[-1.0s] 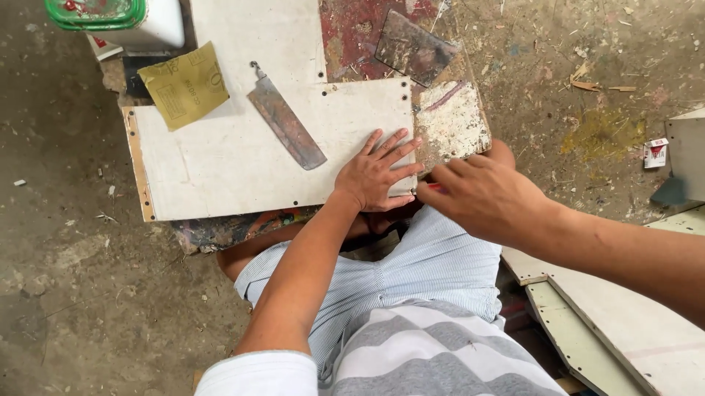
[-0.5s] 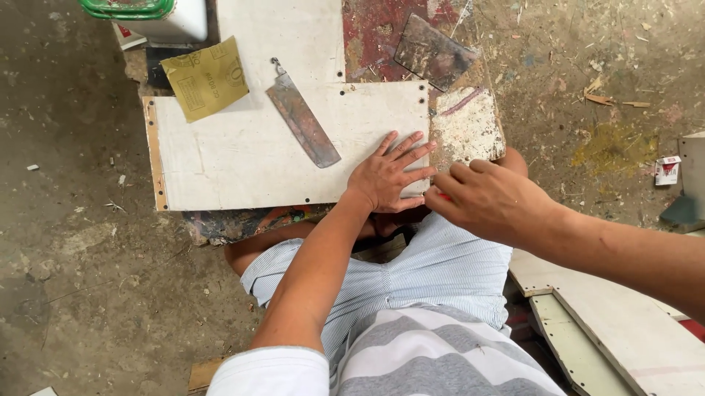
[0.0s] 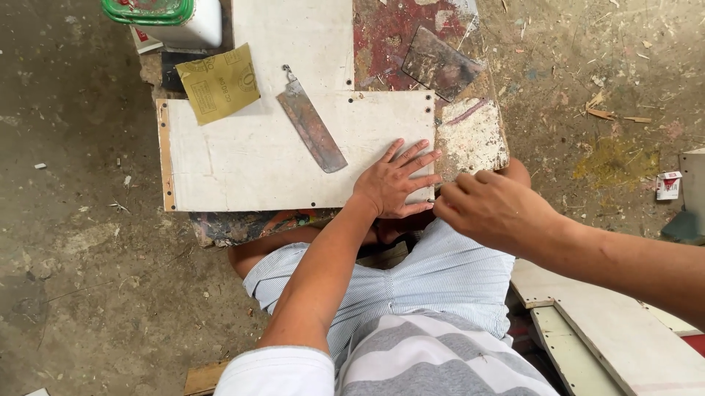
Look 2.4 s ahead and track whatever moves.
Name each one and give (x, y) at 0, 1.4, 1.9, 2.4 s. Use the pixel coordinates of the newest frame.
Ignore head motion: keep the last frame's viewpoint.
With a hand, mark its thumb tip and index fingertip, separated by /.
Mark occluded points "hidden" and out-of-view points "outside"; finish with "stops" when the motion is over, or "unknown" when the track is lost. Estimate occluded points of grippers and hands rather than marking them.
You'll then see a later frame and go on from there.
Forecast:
right hand: (460, 211)/(456, 206) (473, 210)/(486, 220) (466, 211)/(478, 219) (461, 211)/(468, 212)

